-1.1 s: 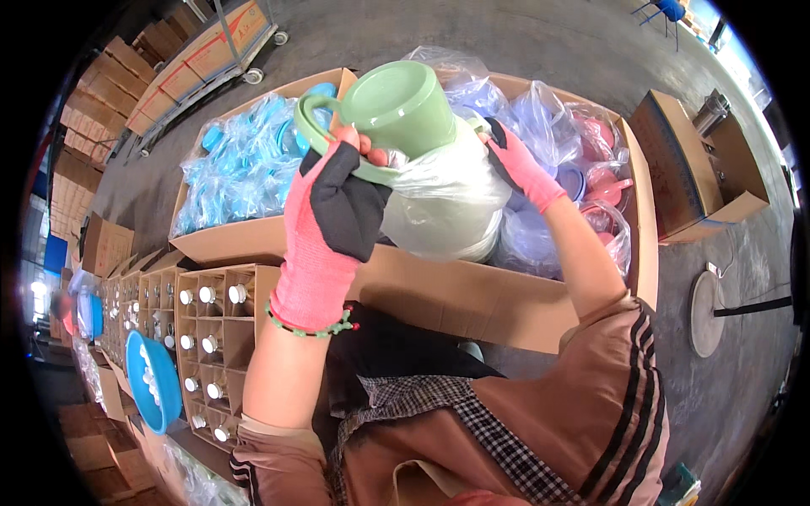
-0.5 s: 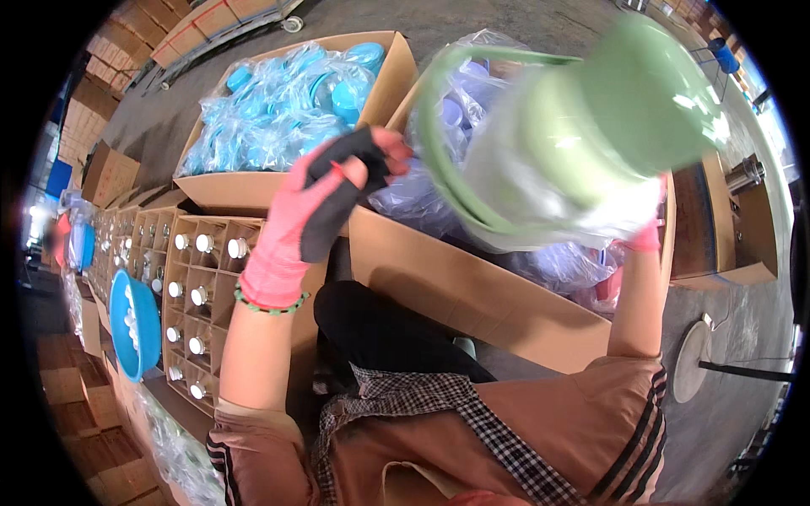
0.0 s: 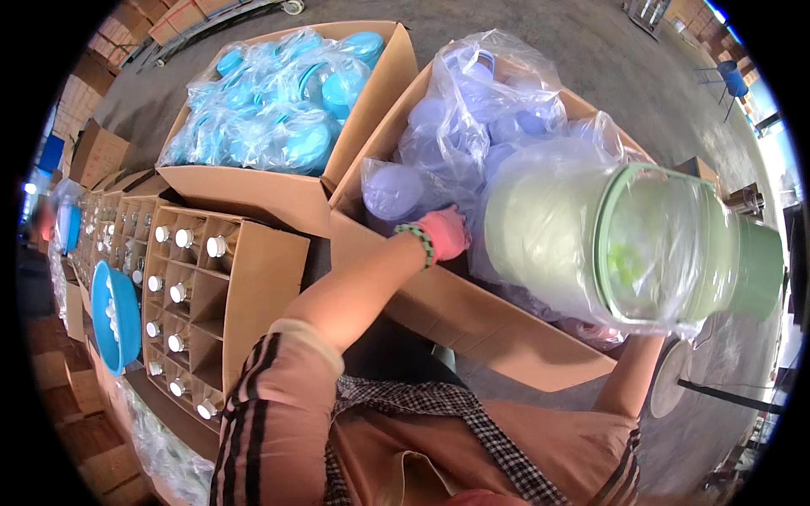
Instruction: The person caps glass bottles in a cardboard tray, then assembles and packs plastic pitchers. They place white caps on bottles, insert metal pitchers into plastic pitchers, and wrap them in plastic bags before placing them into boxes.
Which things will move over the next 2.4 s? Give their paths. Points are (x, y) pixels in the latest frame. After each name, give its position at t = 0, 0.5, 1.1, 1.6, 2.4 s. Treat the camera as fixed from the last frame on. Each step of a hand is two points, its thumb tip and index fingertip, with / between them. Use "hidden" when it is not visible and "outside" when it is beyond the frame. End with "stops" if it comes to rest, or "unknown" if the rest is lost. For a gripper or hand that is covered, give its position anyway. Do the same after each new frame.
green pitcher in clear plastic bag: (620, 243) (606, 274) (588, 198) (608, 280) (509, 176)
purple pitcher in clear plastic bag: (401, 199) (393, 196) (393, 188) (380, 183) (380, 183)
left hand: (453, 245)/(453, 241) (439, 243)/(457, 228) (447, 231)/(447, 219) (482, 171)/(494, 173) (403, 147)/(444, 154)
right hand: (664, 251)/(667, 245) (655, 272)/(657, 264) (645, 174)/(644, 168) (646, 168)/(642, 161) (559, 122)/(524, 121)

